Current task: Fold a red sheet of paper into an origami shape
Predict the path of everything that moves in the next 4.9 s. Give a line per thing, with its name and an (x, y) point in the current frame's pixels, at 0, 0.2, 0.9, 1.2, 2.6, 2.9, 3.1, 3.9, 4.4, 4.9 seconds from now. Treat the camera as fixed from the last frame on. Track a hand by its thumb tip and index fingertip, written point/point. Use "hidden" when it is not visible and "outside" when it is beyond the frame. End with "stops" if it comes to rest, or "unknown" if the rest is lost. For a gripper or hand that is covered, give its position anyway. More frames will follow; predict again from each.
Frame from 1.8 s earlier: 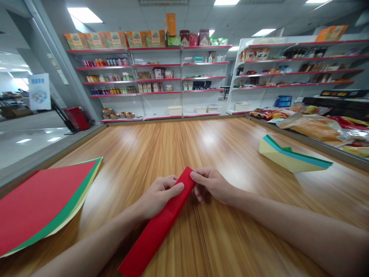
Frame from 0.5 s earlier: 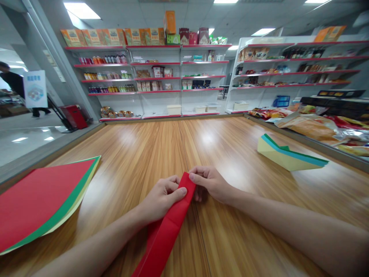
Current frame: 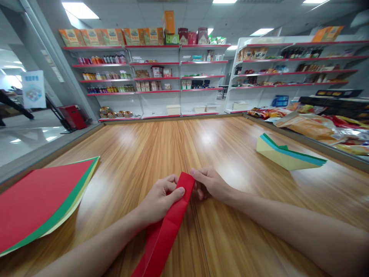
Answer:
left hand: (188, 189)/(179, 207) (188, 188)/(177, 207) (187, 185)/(189, 201) (188, 188)/(195, 202) (191, 191)/(193, 209) (191, 190)/(196, 208) (191, 190)/(195, 207) (189, 187)/(193, 209) (187, 185)/(186, 204) (187, 184)/(187, 204)
right hand: (192, 168)/(196, 189) (190, 172)/(196, 191) (186, 183)/(195, 200) (188, 181)/(195, 200) (193, 171)/(198, 197) (187, 181)/(195, 204) (189, 176)/(195, 201) (186, 191)/(192, 213) (185, 200)/(190, 216) (188, 197)/(193, 216)

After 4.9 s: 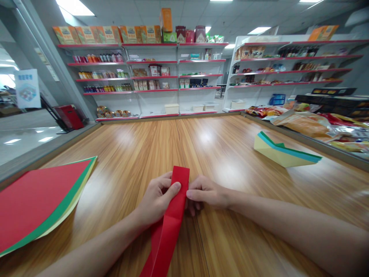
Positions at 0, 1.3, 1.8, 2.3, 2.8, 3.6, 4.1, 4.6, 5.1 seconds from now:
folded red paper: (171, 216) (170, 221) (171, 217) (172, 214) (176, 210) (181, 207) (181, 207) (183, 212) (182, 220)
left hand: (185, 183)/(185, 202) (187, 188)/(182, 205) (185, 184)/(186, 202) (184, 183)/(186, 201) (182, 179)/(182, 195) (180, 177)/(180, 192) (181, 178)/(184, 192) (185, 182)/(185, 196) (190, 188)/(187, 203)
right hand: (186, 196)/(191, 214) (190, 172)/(193, 187) (184, 188)/(192, 209) (186, 187)/(191, 209) (184, 187)/(191, 206) (184, 185)/(196, 205) (189, 175)/(194, 203) (185, 180)/(197, 199) (191, 170)/(199, 192)

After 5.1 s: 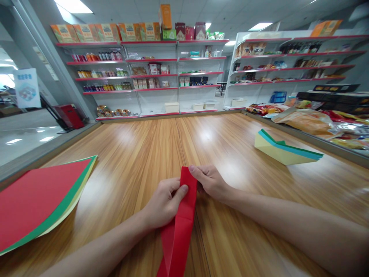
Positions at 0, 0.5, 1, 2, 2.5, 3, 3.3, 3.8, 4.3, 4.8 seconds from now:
folded red paper: (182, 218) (181, 213) (184, 204) (178, 199) (178, 198) (177, 199) (177, 200) (180, 211) (175, 221) (175, 222)
left hand: (189, 186)/(187, 201) (188, 183)/(193, 199) (186, 181)/(185, 193) (181, 177)/(178, 187) (181, 176)/(181, 185) (180, 176)/(179, 186) (180, 178)/(177, 188) (185, 183)/(185, 196) (185, 186)/(178, 203) (184, 184)/(185, 197)
right hand: (190, 168)/(199, 189) (185, 177)/(195, 200) (185, 178)/(198, 201) unknown

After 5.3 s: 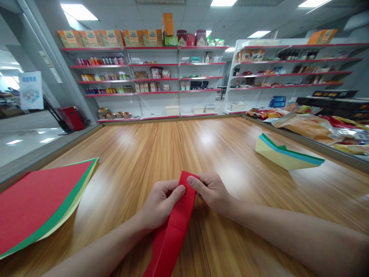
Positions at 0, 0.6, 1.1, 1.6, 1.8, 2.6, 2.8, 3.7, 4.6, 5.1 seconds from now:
folded red paper: (175, 227) (175, 223) (185, 206) (184, 204) (182, 201) (181, 199) (181, 197) (179, 193) (176, 191) (175, 190)
left hand: (187, 187)/(187, 202) (185, 184)/(187, 198) (185, 185)/(183, 201) (185, 185)/(179, 201) (182, 183)/(179, 197) (178, 179)/(178, 192) (177, 178)/(176, 194) (172, 176)/(168, 194) (170, 174)/(170, 191) (167, 172)/(170, 186)
right hand: (189, 179)/(198, 194) (185, 183)/(196, 202) (185, 181)/(197, 201) (184, 188)/(195, 211) (182, 186)/(195, 212) (180, 192)/(197, 216) (180, 194)/(198, 217) (180, 195)/(200, 213) (180, 202)/(199, 217) (179, 203)/(200, 217)

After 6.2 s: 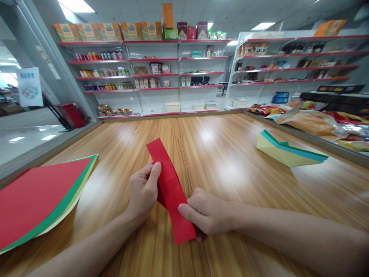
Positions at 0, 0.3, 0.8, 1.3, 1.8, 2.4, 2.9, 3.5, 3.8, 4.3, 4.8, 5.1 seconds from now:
folded red paper: (168, 179) (171, 183) (169, 185) (168, 183) (166, 181) (165, 181) (165, 181) (176, 199) (172, 209) (175, 217) (181, 220) (178, 213)
left hand: (158, 164)/(158, 180) (162, 168)/(160, 186) (160, 167)/(158, 186) (159, 165)/(158, 184) (156, 164)/(155, 182) (156, 162)/(155, 180) (158, 159)/(156, 170) (173, 164)/(167, 185) (178, 169)/(171, 191) (183, 177)/(185, 203) (190, 178)/(192, 201) (182, 177)/(187, 196)
right hand: (177, 212)/(198, 233) (176, 201)/(197, 217) (176, 212)/(199, 230) (179, 219)/(202, 229) (181, 228)/(202, 239) (180, 241)/(202, 245) (178, 231)/(200, 239) (180, 204)/(198, 220) (176, 209)/(195, 223) (184, 185)/(191, 213) (200, 159)/(202, 187) (195, 157)/(199, 185)

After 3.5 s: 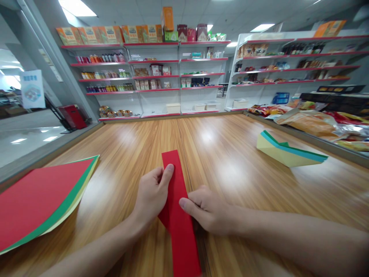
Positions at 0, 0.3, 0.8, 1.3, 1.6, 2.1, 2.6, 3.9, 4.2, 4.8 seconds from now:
folded red paper: (176, 198) (172, 208) (175, 215) (181, 218) (178, 212) (176, 204) (171, 206) (169, 202) (165, 199) (163, 198)
left hand: (173, 164)/(167, 185) (178, 168)/(172, 190) (184, 177)/(186, 202) (190, 177)/(192, 200) (183, 177)/(188, 196) (174, 167)/(168, 188) (175, 165)/(168, 188) (170, 160)/(169, 184) (165, 158)/(163, 182) (162, 157)/(160, 181)
right hand: (180, 203)/(198, 218) (176, 208)/(196, 222) (184, 184)/(191, 212) (199, 159)/(202, 186) (195, 157)/(199, 185) (176, 191)/(187, 216) (173, 206)/(185, 240) (173, 242)/(197, 252) (174, 249)/(197, 257) (177, 264)/outside

